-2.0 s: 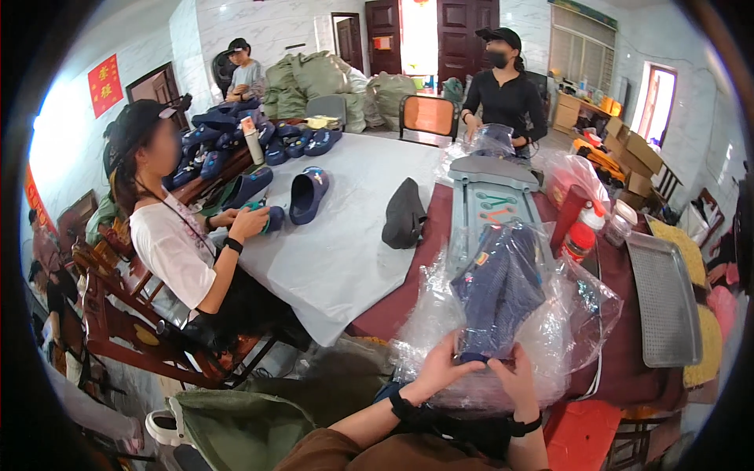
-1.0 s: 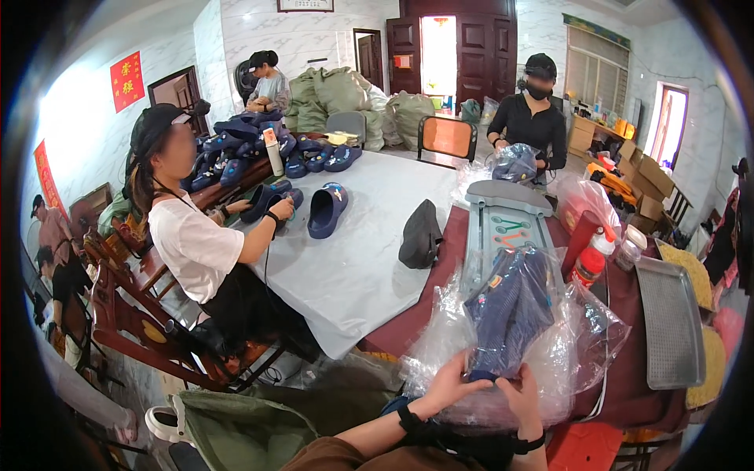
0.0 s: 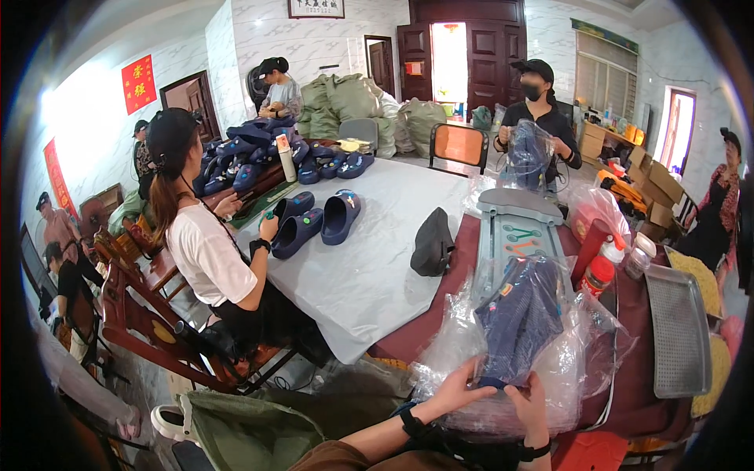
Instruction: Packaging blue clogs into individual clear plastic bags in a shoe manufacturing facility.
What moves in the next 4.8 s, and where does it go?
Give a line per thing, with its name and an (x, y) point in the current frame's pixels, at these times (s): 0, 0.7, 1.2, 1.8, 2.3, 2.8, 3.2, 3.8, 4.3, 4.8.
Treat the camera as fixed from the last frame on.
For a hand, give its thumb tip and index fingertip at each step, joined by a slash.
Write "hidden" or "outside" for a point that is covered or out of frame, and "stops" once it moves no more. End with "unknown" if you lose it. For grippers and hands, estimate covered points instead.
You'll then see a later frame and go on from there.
left hand: (495, 390)/(484, 356) (449, 364)/(436, 325) (419, 311)/(401, 288) (435, 358)/(422, 330) (402, 298)/(367, 275) (420, 343)/(402, 317) (421, 344)/(402, 317) (419, 344)/(401, 318) (446, 356)/(432, 327) (482, 397)/(475, 353)

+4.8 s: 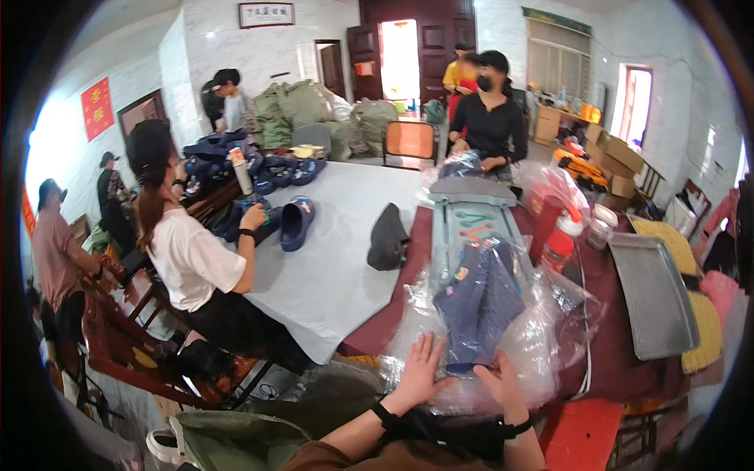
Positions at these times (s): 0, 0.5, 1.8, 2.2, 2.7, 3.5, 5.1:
pair of blue clogs in a clear plastic bag: (478, 304) (477, 301) (481, 301) (483, 299) (482, 301) (475, 306) (240, 386)
left hand: (455, 381)/(439, 339) (453, 375)/(439, 340) (452, 376)/(429, 339) (458, 368)/(431, 321) (453, 371)/(436, 333) (450, 368)/(436, 344) (228, 396)/(194, 365)
right hand: (477, 369)/(486, 356) (473, 366)/(488, 362) (471, 371)/(490, 365) (474, 368)/(517, 329) (474, 369)/(503, 337) (468, 368)/(491, 341) (482, 369)/(494, 340)

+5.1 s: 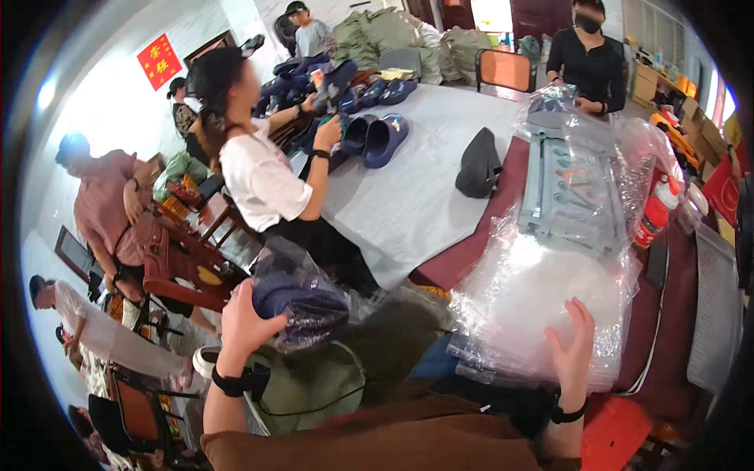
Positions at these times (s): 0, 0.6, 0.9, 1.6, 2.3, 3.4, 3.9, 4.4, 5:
pair of blue clogs in a clear plastic bag: (299, 304) (415, 225) (462, 213) (495, 193) (520, 290) (568, 212) (566, 218) stops
empty clear plastic bag: (595, 183) (601, 177) (600, 179) (634, 219) hidden hidden hidden hidden hidden
left hand: (284, 313)/(255, 279) (339, 294)/(306, 216) (385, 266)/(357, 204) (447, 234)/(413, 196) (454, 314)/(453, 251) (552, 278)/(529, 225) (541, 299)/(513, 240) (542, 342)/(563, 311) (526, 353)/(544, 327)
right hand: (555, 332)/(575, 304) (648, 220)/(666, 204) (630, 208)/(645, 210) (638, 312)/(654, 291) (599, 348)/(617, 319) (566, 364)/(580, 341) (565, 369)/(578, 346) stops

